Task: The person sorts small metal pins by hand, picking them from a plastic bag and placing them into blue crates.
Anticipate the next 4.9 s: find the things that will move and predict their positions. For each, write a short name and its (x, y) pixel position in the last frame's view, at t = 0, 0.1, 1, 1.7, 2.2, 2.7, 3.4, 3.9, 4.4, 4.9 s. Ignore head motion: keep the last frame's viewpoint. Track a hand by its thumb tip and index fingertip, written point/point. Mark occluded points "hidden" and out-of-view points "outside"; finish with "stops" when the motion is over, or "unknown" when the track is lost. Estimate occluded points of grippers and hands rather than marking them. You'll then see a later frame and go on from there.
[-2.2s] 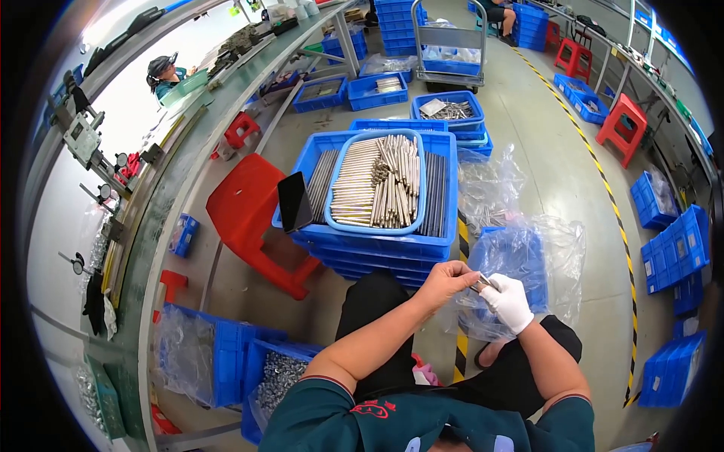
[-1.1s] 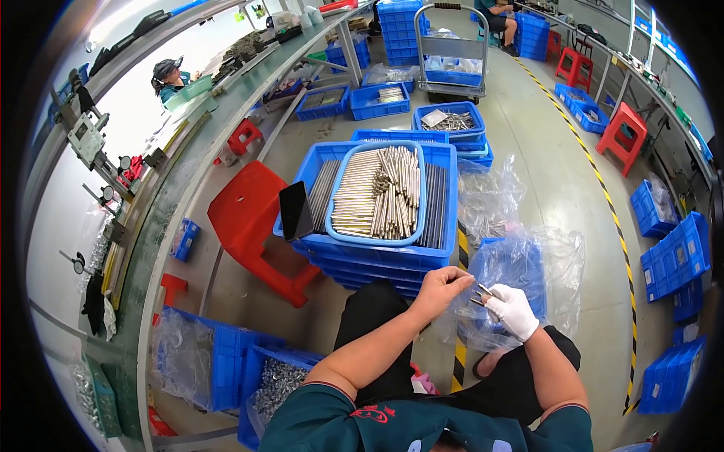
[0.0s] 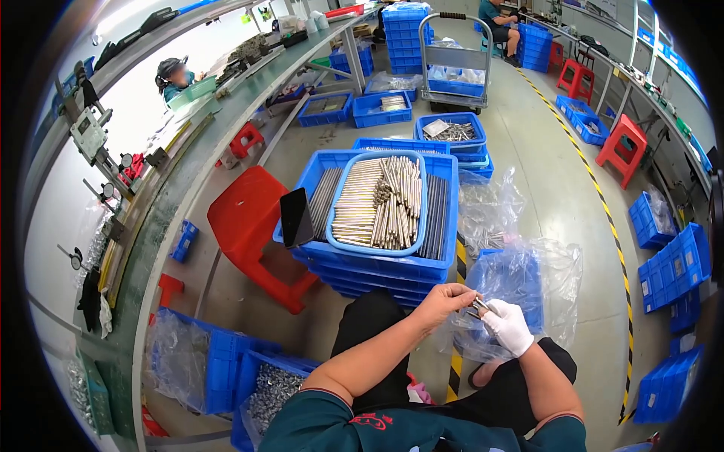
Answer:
bunch of metal pins: (478, 307) (478, 308) (477, 322) (481, 313) (511, 293) (485, 289) (475, 324) (487, 294) (493, 295) (488, 299)
left hand: (475, 297)/(478, 297) (474, 297)/(479, 297) (474, 307)/(476, 308) (481, 305)/(478, 306) (471, 280)/(476, 290) (476, 281)/(489, 276) (481, 279)/(475, 283) (473, 282)/(472, 291) (477, 294)/(478, 294) (475, 288)/(475, 292)
right hand: (482, 312)/(481, 317) (481, 313)/(481, 317) (481, 323)/(482, 330) (482, 315)/(483, 316) (514, 282)/(505, 285) (493, 268)/(491, 266) (470, 312)/(467, 322) (488, 300)/(488, 310) stops

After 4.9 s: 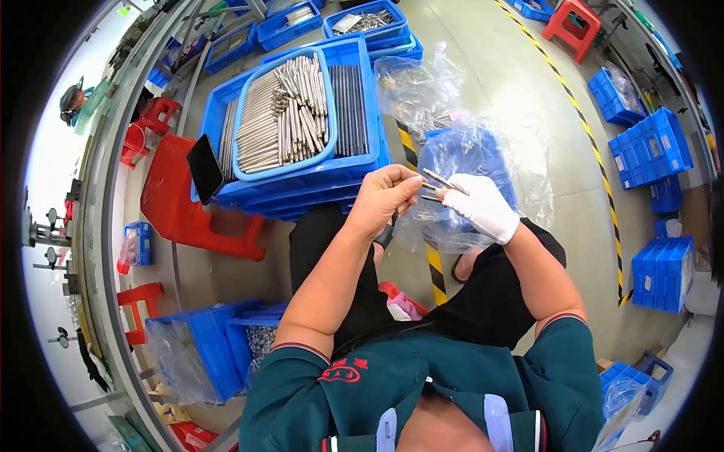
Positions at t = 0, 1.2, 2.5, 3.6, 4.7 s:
bunch of metal pins: (439, 188) (441, 197) (317, 83) hidden hidden
left hand: (418, 178)/(420, 183) (417, 180)/(416, 179) (437, 197)/(433, 197) (266, 320)/(276, 320) (305, 370)/(303, 367)
right hand: (442, 193)/(447, 200) (447, 199)/(453, 208) (328, 96)/(333, 108) (322, 99)/(334, 98) (427, 189)/(428, 181)

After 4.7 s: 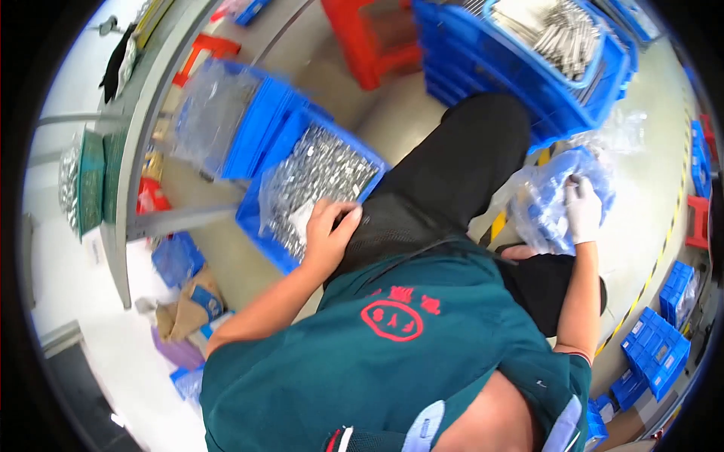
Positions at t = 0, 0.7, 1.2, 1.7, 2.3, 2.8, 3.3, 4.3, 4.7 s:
small blue crate with plastic liner: (566, 199) (566, 199) (566, 199) (566, 199) (566, 199) (566, 199) (561, 195) (603, 282) (562, 289)
left hand: (356, 215)/(354, 211) (353, 214)/(350, 209) (357, 212)/(352, 209) (361, 210)/(356, 207) (422, 148)/(429, 145) (476, 126)/(478, 127) (474, 116)/(477, 114) (489, 123)/(491, 120) (498, 130)/(501, 128)
right hand: (569, 182)/(572, 179) (550, 185)/(554, 181) (548, 189)/(553, 185) (549, 190)/(554, 191) (615, 302)/(612, 302) (530, 232)/(528, 231) (536, 221)/(530, 219) (570, 309)/(569, 304) (548, 303)/(544, 305)

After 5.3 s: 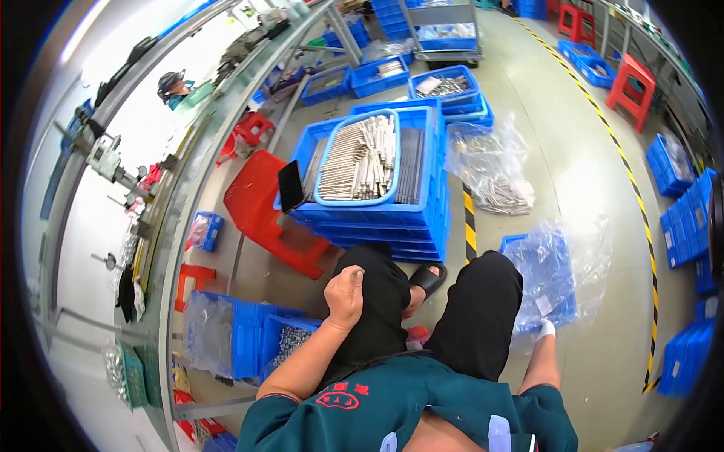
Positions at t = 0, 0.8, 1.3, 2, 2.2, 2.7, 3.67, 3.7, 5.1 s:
clear plastic bag of metal pins: (491, 169) (491, 169) (495, 153) (503, 176) (498, 177) (502, 181) (510, 173) (512, 176) (529, 189)
left hand: (359, 272)/(360, 271) (348, 266)/(349, 264) (381, 278)/(382, 275) (467, 181)/(465, 192) (476, 182)/(467, 192) (479, 189)/(459, 201) (515, 204)/(515, 204) (519, 211)/(520, 210) (527, 217)/(532, 201)
right hand: (539, 317)/(536, 317) (532, 168)/(537, 153) (498, 195)/(496, 197) (520, 250)/(522, 253) (508, 253)/(512, 254) (514, 180)/(527, 164) (554, 212)/(555, 202) (558, 218)/(559, 208) (538, 220)/(539, 216)

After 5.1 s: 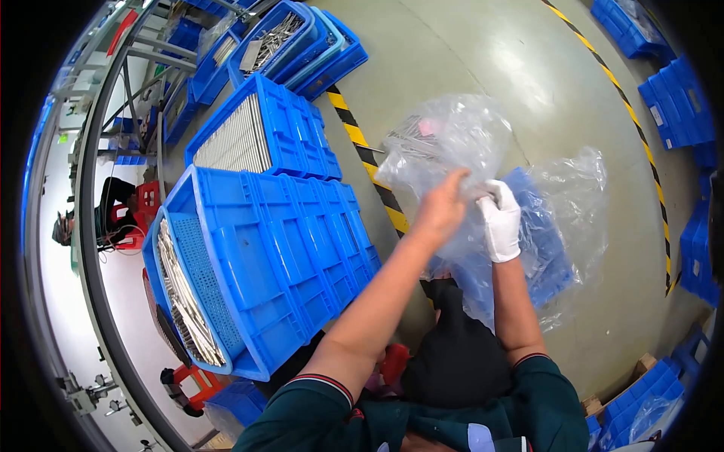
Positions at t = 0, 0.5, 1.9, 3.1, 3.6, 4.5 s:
clear plastic bag of metal pins: (447, 153) (436, 163) (436, 178) (415, 179) (398, 174) (409, 175)
single metal pin: (371, 149) (371, 149) (313, 162) hidden hidden hidden
left hand: (461, 199)/(461, 168) (457, 213)/(443, 186) (405, 262)/(405, 252) (348, 191)/(349, 175) (347, 162)/(344, 155) (431, 182)/(431, 173)
right hand: (480, 196)/(481, 186) (478, 197)/(479, 186) (331, 174)/(332, 165) (438, 231)/(433, 221) (408, 136)/(392, 100) (414, 177)/(410, 163)

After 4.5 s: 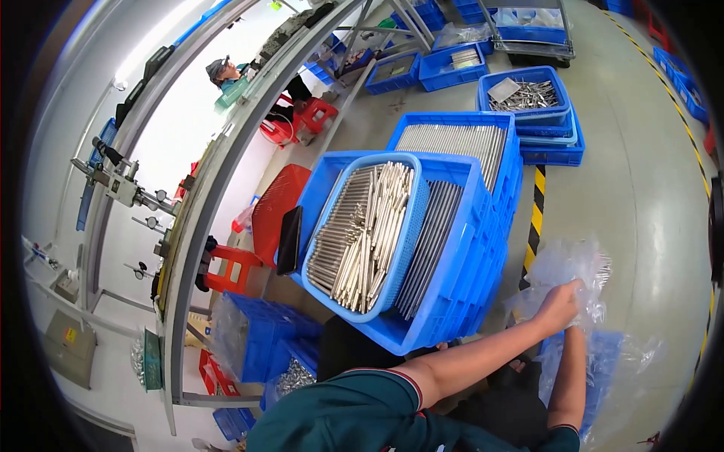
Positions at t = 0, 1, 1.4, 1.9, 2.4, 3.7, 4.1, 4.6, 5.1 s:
clear plastic bag of metal pins: (562, 282) (589, 309) hidden hidden outside outside (575, 447) outside (611, 438)
left hand: (577, 299)/(580, 293) (583, 416)/(608, 397) unknown
right hand: (560, 285)/(564, 273) (569, 382)/(575, 366) (649, 329)/(655, 312) outside/(599, 431) outside outside (574, 451)/(578, 445) outside/(612, 449) outside/(638, 441)

